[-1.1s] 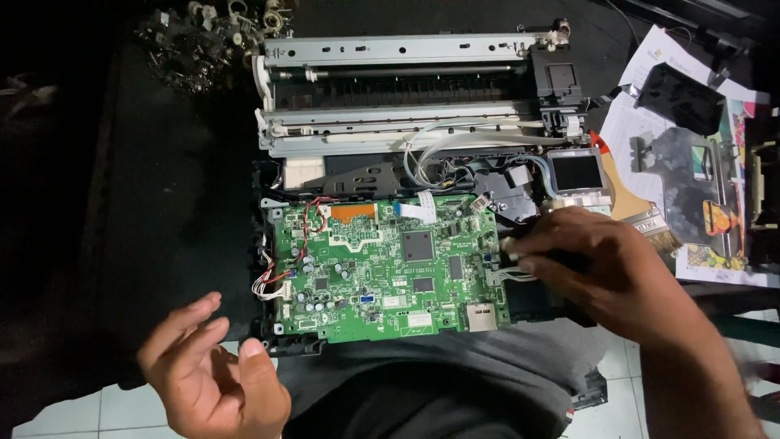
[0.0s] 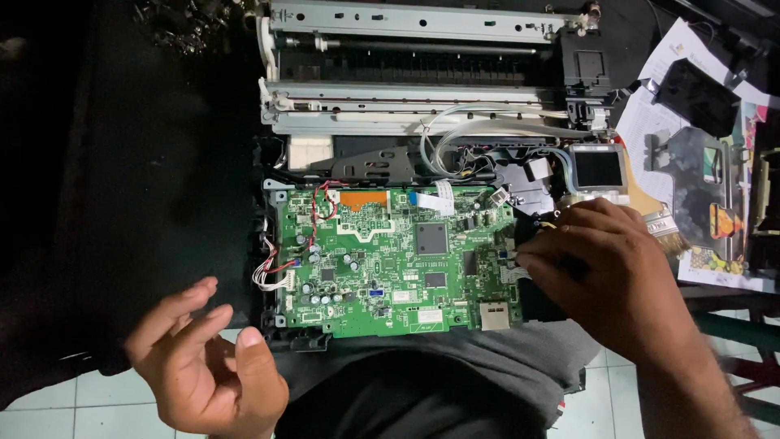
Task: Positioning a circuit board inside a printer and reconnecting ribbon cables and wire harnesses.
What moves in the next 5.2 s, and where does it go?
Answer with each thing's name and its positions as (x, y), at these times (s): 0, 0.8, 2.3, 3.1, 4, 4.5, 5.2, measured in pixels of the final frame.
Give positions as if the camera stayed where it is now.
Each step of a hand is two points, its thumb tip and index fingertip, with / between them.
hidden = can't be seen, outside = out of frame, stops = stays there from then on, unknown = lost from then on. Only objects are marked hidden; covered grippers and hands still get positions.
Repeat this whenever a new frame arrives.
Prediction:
yellow wire harness with white connector: (536, 232) hidden (523, 245) (521, 245) hidden hidden (525, 247)
right hand: (522, 261)/(523, 260) (519, 258)/(522, 267) (544, 265)/(533, 258) (528, 253)/(520, 236) (522, 250)/(516, 242) (519, 248)/(519, 247) (537, 258)/(535, 246)

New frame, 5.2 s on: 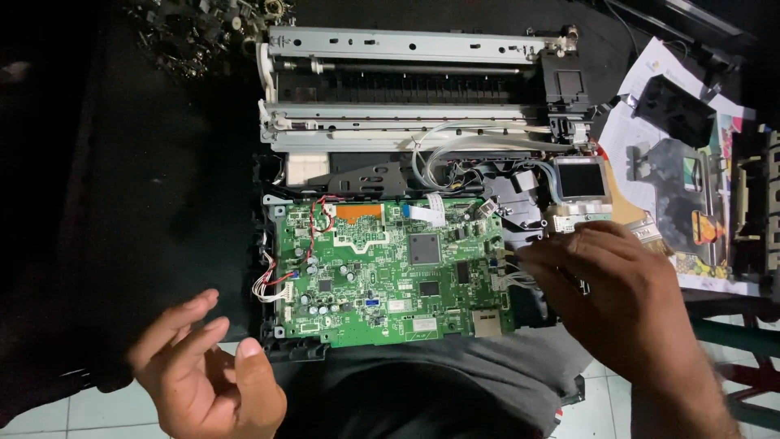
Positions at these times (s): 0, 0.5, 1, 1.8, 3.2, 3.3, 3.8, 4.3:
yellow wire harness with white connector: (511, 256) (502, 262) (502, 262) (500, 263) (529, 266) stops
left hand: (241, 338)/(220, 327) (236, 337)/(212, 324) (236, 337)/(214, 324) (228, 336)/(207, 323) (240, 343)/(218, 330) (242, 341)/(219, 325) (310, 350)/(263, 302) (277, 332)/(204, 301)
right hand: (525, 267)/(523, 255) (510, 269)/(507, 271) (511, 270)/(506, 270) (510, 265)/(501, 266) (511, 252)/(522, 279) (522, 275)/(509, 249) (523, 344)/(556, 326) (534, 366)/(541, 324)

